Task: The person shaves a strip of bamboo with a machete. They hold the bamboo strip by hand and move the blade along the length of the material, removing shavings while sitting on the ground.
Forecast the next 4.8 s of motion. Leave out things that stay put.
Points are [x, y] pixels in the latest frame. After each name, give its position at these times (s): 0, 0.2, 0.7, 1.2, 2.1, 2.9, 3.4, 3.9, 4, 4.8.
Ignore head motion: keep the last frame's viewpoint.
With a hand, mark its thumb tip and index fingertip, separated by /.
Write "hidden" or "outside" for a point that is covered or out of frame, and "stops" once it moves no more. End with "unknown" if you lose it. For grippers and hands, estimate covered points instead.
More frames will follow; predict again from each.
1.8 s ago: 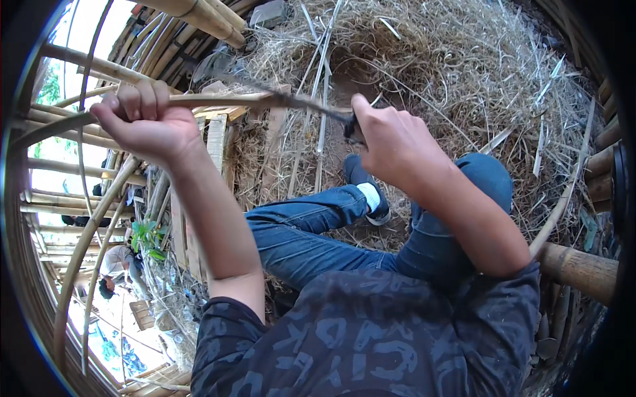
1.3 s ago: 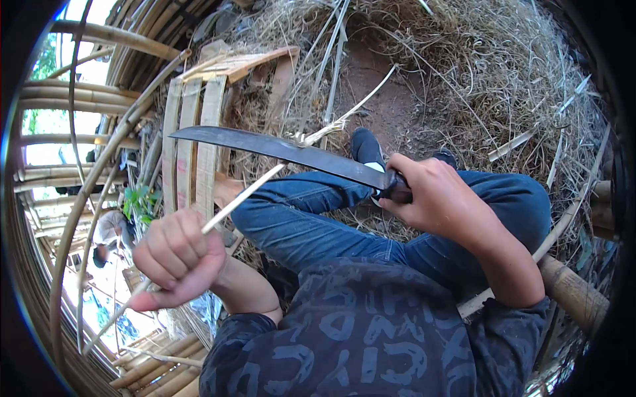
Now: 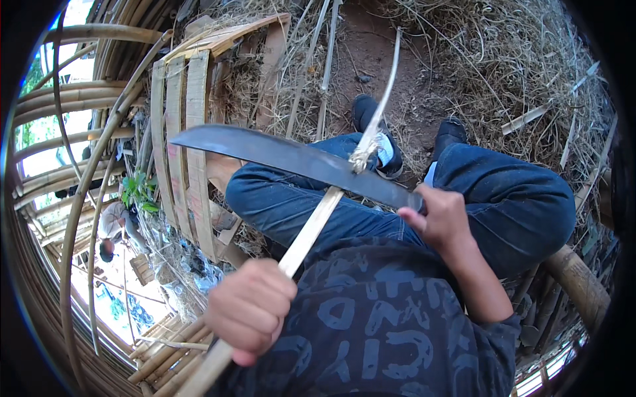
machete: [303, 162] [292, 148] [308, 146] [303, 126] [348, 86] [378, 87] [430, 71] [419, 81] [414, 76] [440, 89]
long bamboo strip: [323, 210] [306, 195] [320, 193] [305, 180] [307, 164] [314, 155] [293, 144] [336, 165] [334, 170] [334, 170]
left hand: [235, 369]/[252, 330] [230, 369]/[249, 333] [234, 342]/[255, 315] [221, 347]/[250, 319] [196, 331]/[226, 306] [174, 310]/[218, 299] [215, 241]/[240, 208] [366, 269]/[373, 232] [431, 262]/[451, 223] [486, 274]/[517, 247]
right hand: [388, 214]/[419, 206] [373, 221]/[408, 214] [383, 199]/[414, 196] [374, 207]/[404, 213] [395, 170]/[408, 184] [396, 152]/[402, 170] [431, 32]/[424, 67] [431, 21]/[419, 47] [432, 20]/[420, 42] [444, 41]/[434, 67]

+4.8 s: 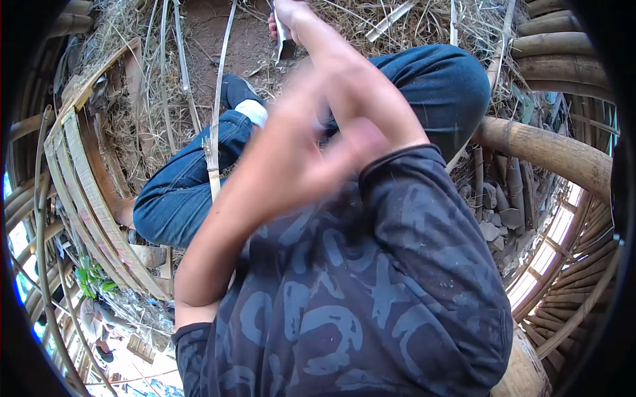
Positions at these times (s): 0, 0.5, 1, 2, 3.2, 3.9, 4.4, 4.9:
machete: [282, 32] [298, 1] outside [259, 27] [178, 143] [211, 152] [191, 190] [240, 73]
long bamboo strip: [213, 154] [213, 154] [231, 163] [127, 200] [250, 105] [248, 107] [254, 102] [241, 120]
left hand: [378, 166]/[400, 113] [365, 226]/[381, 188] [241, 272]/[243, 269] [170, 321]/[185, 320] [232, 211]/[242, 228] [233, 196]/[244, 211] [238, 188]/[250, 201] [229, 202]/[239, 213]
right hand: outside/[269, 15] outside [250, 8]/[272, 21] [269, 95]/[289, 114] [246, 174]/[272, 169] [275, 148]/[302, 128] [248, 173]/[278, 148] [284, 97]/[313, 88]

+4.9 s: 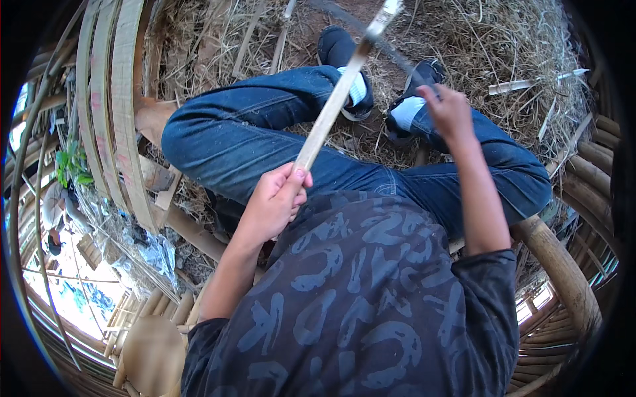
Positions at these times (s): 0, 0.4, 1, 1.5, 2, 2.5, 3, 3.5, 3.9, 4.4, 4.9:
machete: [378, 42] [272, 143] [325, 93] [274, 107] [350, 34] [269, 105] [314, 86] [264, 84] [281, 76] [296, 72] [297, 60]
long bamboo strip: [345, 84] [366, 75] [347, 71] [350, 72] [354, 73] [347, 76] [344, 69] [351, 70] [351, 62] [344, 57] [346, 57]
left hand: [310, 167]/[314, 184] [330, 156]/[331, 177] [312, 150]/[312, 169] [318, 146]/[320, 166] [316, 151]/[321, 169] [311, 146]/[318, 168] [307, 142]/[319, 162] [313, 143]/[328, 166] [316, 141]/[331, 159] [309, 138]/[323, 154] [312, 137]/[327, 156]
right hand: [411, 95]/[432, 103] [347, 156]/[377, 142] [395, 117]/[419, 108] [349, 127]/[381, 115] [399, 85]/[421, 90] [351, 127]/[375, 116] [390, 103]/[411, 90] [351, 111]/[383, 101] [359, 91]/[388, 80] [374, 89]/[398, 75] [371, 95]/[399, 86]

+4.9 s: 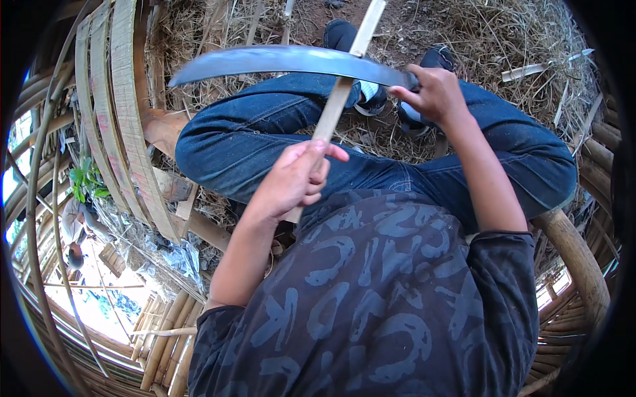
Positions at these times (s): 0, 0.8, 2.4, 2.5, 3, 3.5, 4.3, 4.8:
machete: [303, 60] [331, 44] [311, 30] [335, 19] [290, 68] [293, 70] [349, 12] [337, 40]
long bamboo strip: [355, 55] [349, 58] [353, 49] [354, 51] [354, 42] [356, 39] [382, 53] [375, 58]
left hand: [327, 142]/[344, 160] [321, 134]/[337, 151] [317, 148]/[329, 165] [315, 150]/[326, 168] [313, 146]/[326, 167] [311, 150]/[323, 172] [333, 150]/[324, 182] [339, 151]/[326, 180]
right hand: [385, 92]/[412, 79] [410, 73]/[434, 65] [386, 42]/[412, 32] [408, 37]/[433, 31] [365, 77]/[395, 61] [376, 87]/[402, 70] [413, 52]/[438, 48] [408, 70]/[435, 64]

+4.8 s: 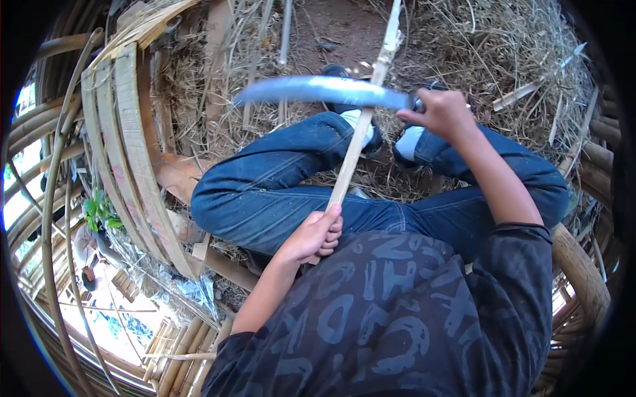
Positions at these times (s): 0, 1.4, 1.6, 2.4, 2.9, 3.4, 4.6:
machete: [333, 90] [276, 172] [278, 174] [295, 177] [383, 63] [284, 157] [297, 118]
long bamboo strip: [369, 109] [363, 106] [356, 107] [356, 107] [363, 106] [353, 114] [357, 106]
left hand: [338, 203]/[327, 229] [332, 200]/[331, 221] [333, 197]/[335, 213] [333, 194]/[334, 207] [336, 197]/[337, 211] stops
right hand: [401, 117]/[429, 106] [346, 194]/[374, 181] [345, 191]/[378, 180] [358, 173]/[386, 148] [402, 108]/[421, 118] [348, 165]/[378, 149] [363, 136]/[392, 127]

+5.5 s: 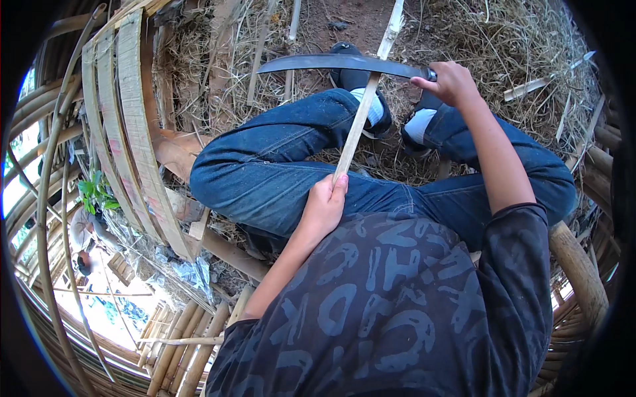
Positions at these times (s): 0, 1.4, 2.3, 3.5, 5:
machete: [350, 63] [316, 101] [377, 88] [392, 68] [279, 134]
long bamboo strip: [370, 91] [371, 75] [364, 89] [308, 108] [384, 82]
left hand: [342, 175]/[341, 192] [339, 177]/[341, 196] [335, 174]/[327, 194] [295, 273]/[269, 257] [353, 169]/[356, 177]
right hand: [406, 80]/[433, 78] [381, 104]/[408, 87] [383, 101]/[387, 129] [410, 174]/[392, 198] [358, 169]/[393, 160]

